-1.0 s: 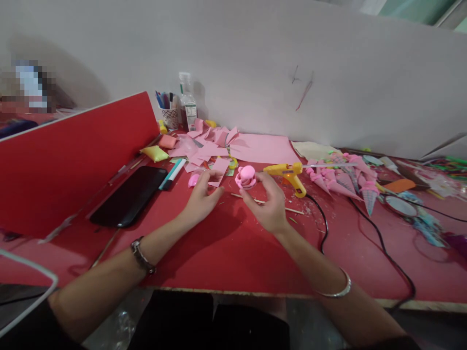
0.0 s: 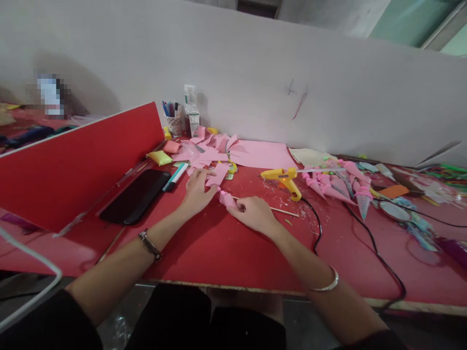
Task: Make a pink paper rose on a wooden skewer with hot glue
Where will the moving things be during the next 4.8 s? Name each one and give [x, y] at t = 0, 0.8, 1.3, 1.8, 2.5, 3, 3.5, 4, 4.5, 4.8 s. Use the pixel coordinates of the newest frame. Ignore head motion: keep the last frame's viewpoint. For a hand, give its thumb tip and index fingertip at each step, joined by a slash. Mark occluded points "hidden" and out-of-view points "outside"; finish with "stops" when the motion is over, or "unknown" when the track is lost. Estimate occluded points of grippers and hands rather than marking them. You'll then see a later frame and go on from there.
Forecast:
plastic bag of bright pink clay: hidden hidden [189, 179] [191, 191] [206, 213] [204, 209] [211, 218] [211, 216] [200, 220] [198, 220]
left hand: [215, 185]/[215, 178] [200, 193]/[208, 180] [194, 182]/[188, 179] [188, 166]/[185, 182] [203, 179]/[194, 199] [208, 192]/[200, 201] [216, 205]/[216, 210] [212, 204]/[211, 212] [198, 211]/[198, 209] [138, 203]/[143, 194]
right hand: [227, 206]/[240, 218] [225, 208]/[231, 213] [224, 210]/[232, 214] [234, 196]/[239, 207] [218, 216]/[219, 211] [223, 216]/[219, 203] [219, 214]/[218, 205] [230, 211]/[229, 213] [239, 208]/[240, 212] [242, 215]/[241, 217]

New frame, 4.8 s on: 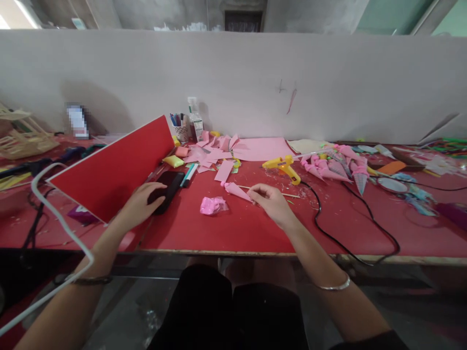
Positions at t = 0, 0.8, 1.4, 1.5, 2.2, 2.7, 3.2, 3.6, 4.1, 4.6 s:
pink paper cone with clay topping: [236, 192] [236, 192] [236, 192] [236, 192] [236, 192] [236, 192] [236, 192] [236, 192] [235, 189] [240, 181]
plastic bag of bright pink clay: [213, 205] [213, 205] [213, 205] [213, 205] [213, 205] [213, 205] [213, 205] [213, 205] [210, 194] [203, 186]
left hand: [164, 195]/[167, 189] [155, 198]/[151, 188] [141, 196]/[142, 190] [147, 200]/[147, 193] [195, 220]/[202, 215] [196, 222]/[203, 219] [196, 220]/[205, 211] [203, 227]/[224, 219] [208, 212]/[216, 203] [230, 191]/[232, 194]
right hand: [249, 194]/[248, 197] [252, 193]/[248, 196] [252, 192]/[251, 195] [254, 190]/[253, 194] [255, 190]/[249, 189] [258, 189]/[251, 188] [260, 189]/[251, 186] [262, 189]/[252, 187] [247, 191]/[243, 187] [239, 184]/[241, 187]

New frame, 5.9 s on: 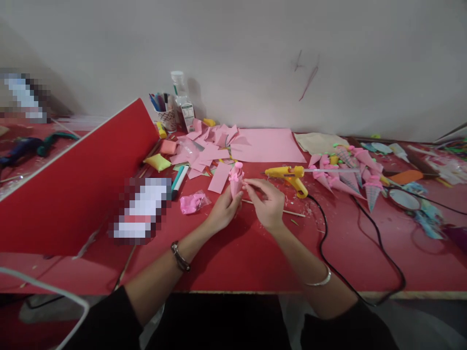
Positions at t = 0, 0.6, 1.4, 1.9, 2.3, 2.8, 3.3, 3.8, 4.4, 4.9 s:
pink paper cone with clay topping: [236, 181] [240, 182] [239, 181] [240, 181] [237, 185] [235, 182] [236, 184] [239, 186] [228, 198] [229, 200]
plastic bag of bright pink clay: [193, 202] [193, 202] [193, 202] [193, 202] [193, 202] [193, 202] [193, 202] [193, 202] [205, 194] [226, 198]
left hand: [244, 191]/[242, 198] [246, 195]/[248, 187] [244, 197]/[244, 188] [245, 198]/[246, 185] [242, 199]/[243, 198] [239, 197]/[241, 199] [244, 201]/[240, 208] [238, 206]/[238, 202] [208, 200]/[207, 192] [225, 198]/[229, 187]
right hand: [249, 186]/[243, 183] [247, 187]/[246, 185] [251, 189]/[246, 189] [254, 190]/[249, 190] [246, 194]/[253, 190] [237, 195]/[236, 181] [239, 193]/[235, 185] [232, 199]/[233, 194] [227, 208]/[234, 203] [231, 199]/[225, 193]

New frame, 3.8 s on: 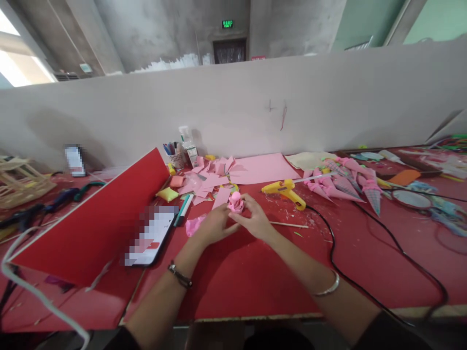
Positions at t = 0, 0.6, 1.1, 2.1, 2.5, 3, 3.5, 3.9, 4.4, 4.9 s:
pink paper cone with clay topping: [236, 203] [229, 218] stops
plastic bag of bright pink clay: [194, 226] [207, 215] [224, 213] [215, 207] [205, 207] [196, 209] [196, 209] hidden hidden hidden
left hand: [238, 223]/[238, 220] [211, 221]/[210, 214] [226, 217]/[228, 206] [215, 210]/[217, 200] [205, 209]/[206, 197] [226, 213]/[228, 218] [227, 213]/[226, 223] [216, 204]/[209, 214] [215, 202]/[211, 211] [211, 197]/[207, 218]
right hand: [230, 213]/[230, 210] [228, 226]/[235, 222] [228, 213]/[223, 210] [238, 202]/[237, 197] [231, 208]/[234, 208] [226, 217]/[226, 219] [228, 214]/[224, 216] [230, 210]/[232, 212] [233, 208]/[232, 208] [233, 206]/[235, 209]

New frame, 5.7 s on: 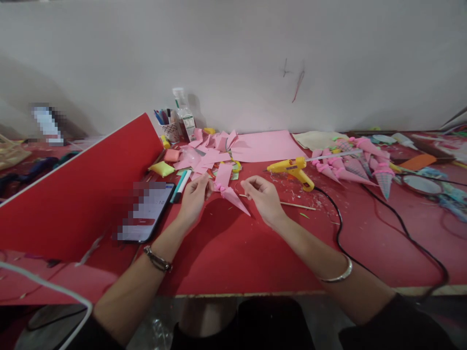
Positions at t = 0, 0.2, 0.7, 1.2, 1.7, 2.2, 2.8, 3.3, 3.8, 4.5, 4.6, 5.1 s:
pink paper cone with clay topping: [232, 197] [232, 197] [232, 197] [232, 197] [232, 197] [232, 197] [232, 197] [232, 196] [235, 184] [228, 185] stops
left hand: [210, 170]/[211, 193] [215, 174]/[216, 189] [214, 173]/[215, 192] [214, 175]/[218, 180] [211, 171]/[207, 193] [218, 178]/[221, 183] [223, 183]/[226, 185] [221, 180]/[212, 195] [218, 180]/[220, 177] [229, 187]/[230, 183] stops
right hand: [241, 182]/[244, 189] [243, 184]/[238, 182] [239, 185]/[240, 186] [245, 177]/[245, 190] [242, 185]/[237, 181] [241, 183]/[241, 188] [242, 187]/[234, 185] [230, 206]/[228, 189] [238, 191]/[232, 182] [228, 196]/[223, 187] [228, 194]/[223, 186] [226, 199]/[218, 194]

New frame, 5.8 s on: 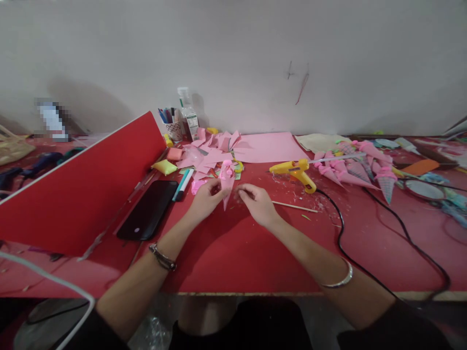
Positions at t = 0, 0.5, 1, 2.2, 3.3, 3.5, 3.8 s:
pink paper cone with clay topping: [227, 182] [227, 182] [227, 182] [226, 187] [229, 193] stops
left hand: [229, 189]/[229, 191] [230, 189]/[228, 191] [229, 189]/[226, 193] [234, 194]/[234, 192] [239, 201]/[235, 200] [239, 201]/[234, 203] [239, 201]/[233, 204]
right hand: [240, 193]/[232, 194] [238, 189]/[237, 193] [243, 183]/[242, 196] [243, 187]/[237, 182] [238, 191]/[232, 190] [237, 191]/[229, 191] [235, 192]/[230, 194]

